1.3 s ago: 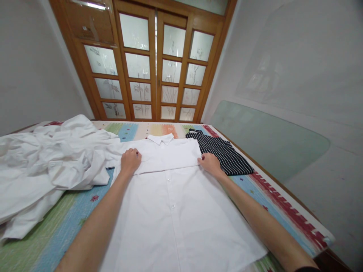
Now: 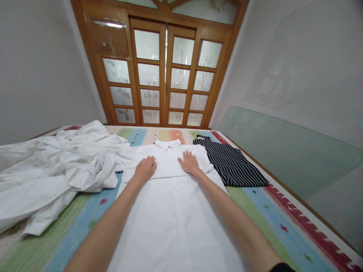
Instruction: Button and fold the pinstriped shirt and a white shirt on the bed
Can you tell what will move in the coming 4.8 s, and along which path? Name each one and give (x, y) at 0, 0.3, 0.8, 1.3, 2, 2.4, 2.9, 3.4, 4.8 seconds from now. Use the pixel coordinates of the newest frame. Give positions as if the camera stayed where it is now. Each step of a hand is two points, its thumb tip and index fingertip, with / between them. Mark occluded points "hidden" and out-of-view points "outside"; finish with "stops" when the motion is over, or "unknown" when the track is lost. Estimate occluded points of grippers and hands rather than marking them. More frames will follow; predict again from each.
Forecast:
left hand: (154, 164)/(156, 161) (153, 163)/(153, 161) (139, 160)/(137, 161) (134, 158)/(132, 153) (119, 156)/(112, 149) (101, 163)/(95, 157) (114, 148)/(110, 152) (148, 147)/(151, 147) (143, 164)/(144, 161)
right hand: (179, 159)/(184, 153) (183, 156)/(183, 153) (186, 155)/(189, 151) (196, 153)/(198, 150) unknown

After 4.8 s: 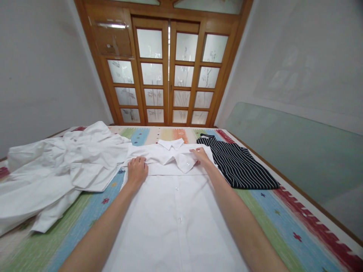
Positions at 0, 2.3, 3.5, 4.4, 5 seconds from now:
left hand: (145, 164)/(146, 161) (130, 156)/(134, 159) (131, 148)/(131, 149) (133, 144)/(133, 144) (136, 151)/(135, 147)

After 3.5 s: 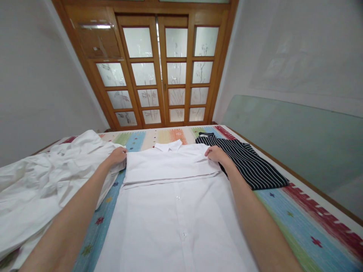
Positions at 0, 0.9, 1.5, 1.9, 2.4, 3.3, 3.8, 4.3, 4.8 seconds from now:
left hand: (126, 156)/(126, 157) (127, 152)/(127, 152) (132, 159)/(130, 154) (130, 159)/(123, 157) (131, 159)/(128, 155) (151, 173)/(150, 165) (148, 181)/(147, 171) (144, 197)/(144, 183) (135, 230)/(137, 206)
right hand: (211, 157)/(205, 157) (209, 158)/(205, 159) (209, 159)/(205, 160) (209, 158)/(205, 159) (210, 158)/(205, 158) (178, 165)/(180, 156) (181, 166)/(182, 157) (192, 180)/(192, 168) (207, 213)/(202, 193)

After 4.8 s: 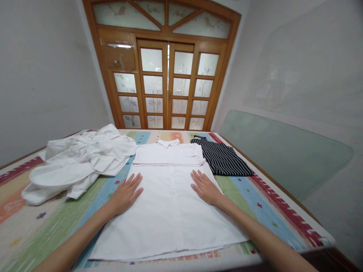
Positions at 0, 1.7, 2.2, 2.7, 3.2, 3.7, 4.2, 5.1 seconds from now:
white button-up shirt: (172, 183) (172, 184) (171, 194) (169, 171) (169, 169) stops
left hand: (141, 190)/(142, 179) (115, 218)/(118, 212) unknown
right hand: (192, 186)/(190, 175) (241, 231)/(242, 231) (282, 245)/(261, 235) (217, 162)/(212, 157) (201, 159)/(200, 153) (198, 151)/(200, 155) (201, 146)/(202, 150) (200, 147)/(201, 149)

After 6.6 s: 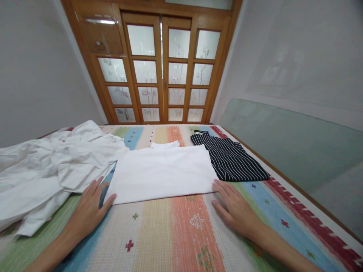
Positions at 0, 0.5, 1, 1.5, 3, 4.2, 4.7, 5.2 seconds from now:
white button-up shirt: (164, 172) (163, 172) (163, 180) (165, 185) stops
left hand: (113, 196)/(110, 183) (112, 193)/(108, 194) (108, 203)/(105, 195) (112, 185)/(106, 174) (154, 157)/(155, 157) (146, 157)/(146, 156) (144, 158)/(145, 157) (139, 158)/(142, 157)
right hand: (215, 201)/(210, 185) (218, 187)/(218, 180) (222, 195)/(224, 190) (216, 179)/(216, 180) (179, 155)/(176, 153) (186, 155)/(186, 151) (185, 156)/(186, 151) (180, 165)/(174, 157)

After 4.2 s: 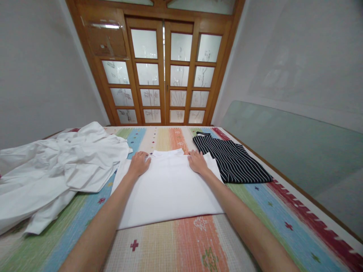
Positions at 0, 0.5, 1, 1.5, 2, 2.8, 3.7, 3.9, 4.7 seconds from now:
left hand: (149, 159)/(149, 157) (147, 160)/(148, 158) (142, 159)/(145, 158) (162, 173)/(165, 170) (158, 182)/(159, 170) (166, 195)/(167, 183) (179, 212)/(181, 191) (183, 223)/(183, 194) (182, 217)/(180, 197)
right hand: (189, 157)/(189, 153) (188, 158)/(188, 152) (183, 166)/(177, 159) (181, 171)/(177, 163) (190, 183)/(187, 170) (178, 174)/(175, 165) (160, 158)/(165, 151) (160, 158)/(161, 152) (163, 158)/(166, 152)

